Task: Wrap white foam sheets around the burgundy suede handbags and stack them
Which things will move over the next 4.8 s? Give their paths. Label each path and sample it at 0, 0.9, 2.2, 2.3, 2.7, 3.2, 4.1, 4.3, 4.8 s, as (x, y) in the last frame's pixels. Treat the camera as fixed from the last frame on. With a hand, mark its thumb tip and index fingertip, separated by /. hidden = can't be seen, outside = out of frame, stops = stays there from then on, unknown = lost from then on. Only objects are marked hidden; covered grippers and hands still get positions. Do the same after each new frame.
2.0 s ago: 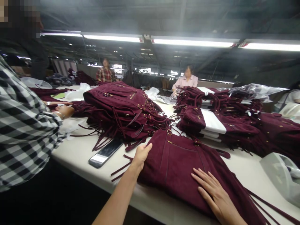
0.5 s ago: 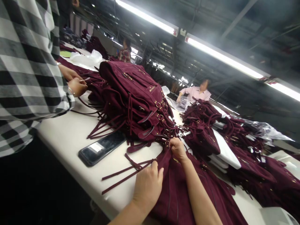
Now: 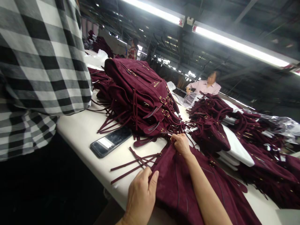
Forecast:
burgundy suede handbag: (197, 191) (194, 188) (190, 186) (190, 185) (192, 185) (189, 184) (194, 186) (192, 187) (199, 195)
left hand: (155, 173)/(154, 182) (151, 181)/(156, 179) (206, 185)/(214, 181) (204, 184)/(210, 180) (210, 202)/(213, 189) (211, 207)/(215, 193) (210, 209)/(213, 199) (208, 208)/(213, 200) (209, 215)/(216, 211)
right hand: (177, 141)/(170, 142) (165, 137)/(163, 141) (223, 162)/(218, 157) (240, 178)/(237, 173) (243, 209)/(245, 213) (248, 208)/(244, 210) outside outside outside

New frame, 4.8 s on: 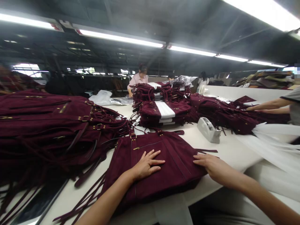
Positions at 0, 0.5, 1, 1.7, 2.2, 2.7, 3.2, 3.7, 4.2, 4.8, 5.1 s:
white foam strip: (171, 211) (171, 211) (171, 211) (147, 128) (146, 129) (146, 124) (146, 119) (153, 143) (154, 143) (156, 145) (155, 146)
left hand: (161, 169)/(165, 162) (160, 169)/(164, 162) (161, 169)/(165, 161) (161, 174)/(165, 163) (161, 172)/(165, 163) (161, 173)/(166, 163) (162, 173)/(166, 163) (159, 165)/(161, 160) (156, 155)/(160, 148) (159, 156)/(162, 152) (159, 156)/(162, 152)
right hand: (203, 166)/(189, 162) (175, 150)/(173, 143) (153, 133)/(151, 135) (154, 129)/(155, 129) (152, 132)/(151, 130) (151, 124)/(152, 124) (150, 117)/(151, 118) (162, 146)/(156, 147) (160, 149)/(157, 149) outside outside

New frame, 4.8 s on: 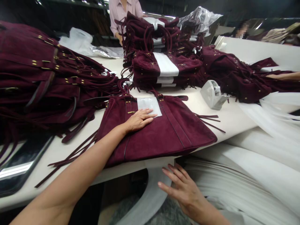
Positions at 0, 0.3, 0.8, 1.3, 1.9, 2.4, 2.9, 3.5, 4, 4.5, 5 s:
white foam strip: (149, 108) (147, 109) (151, 132) (153, 129) (155, 129) (153, 131) (153, 130) (156, 127) (156, 126) (155, 123) (154, 122)
left hand: (152, 119)/(156, 116) (152, 119)/(156, 116) (151, 121)/(154, 113) (149, 119)/(154, 116) (145, 108)/(141, 105) (142, 106)/(140, 103) (141, 104)/(140, 106) (152, 113)/(147, 114) (150, 110)/(147, 115) (145, 107)/(145, 111) (145, 108)/(144, 110)
right hand: (178, 189)/(161, 185) (161, 192)/(153, 195) (151, 121)/(154, 119) (151, 109)/(156, 113) (154, 106)/(156, 108) (157, 104)/(156, 103) (158, 104)/(156, 104) unknown

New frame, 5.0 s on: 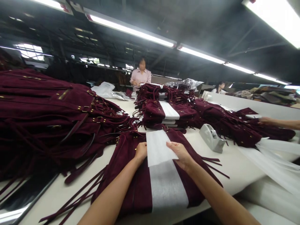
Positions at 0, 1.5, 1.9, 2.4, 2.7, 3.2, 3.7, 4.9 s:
left hand: (153, 146)/(151, 149) (149, 135)/(149, 134) (167, 158)/(164, 150) (168, 164)/(166, 151) (166, 164)/(162, 151) (167, 165)/(163, 151) (163, 160)/(166, 153) (162, 160)/(165, 154)
right hand: (165, 143)/(165, 148) (163, 156)/(161, 149) (165, 157)/(164, 151) (156, 147)/(154, 140) (155, 145)/(153, 139) (174, 174)/(169, 161) (228, 131)/(227, 134) (222, 142)/(224, 146)

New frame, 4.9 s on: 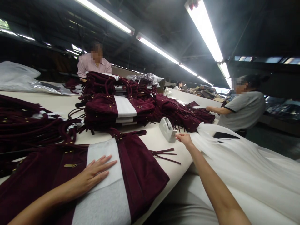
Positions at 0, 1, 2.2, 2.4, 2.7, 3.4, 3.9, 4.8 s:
piece of clear tape: (175, 134) (111, 183) (114, 188) (107, 188) (113, 184) stops
piece of clear tape: hidden hidden hidden hidden hidden hidden (175, 131) (149, 151)
right hand: (174, 133)/(176, 137) (101, 181)/(108, 182) (113, 201)/(120, 197) (111, 201)/(105, 186) (131, 164)/(128, 155) (170, 126)/(172, 129) (175, 128)/(177, 132) (148, 150)/(149, 150)

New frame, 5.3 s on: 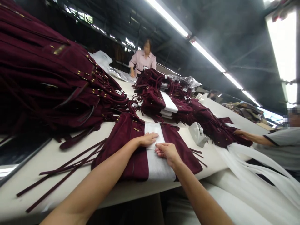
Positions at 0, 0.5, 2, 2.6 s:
right hand: (155, 144)/(156, 146) (153, 148)/(157, 149) (175, 153)/(174, 144) (180, 148)/(181, 139)

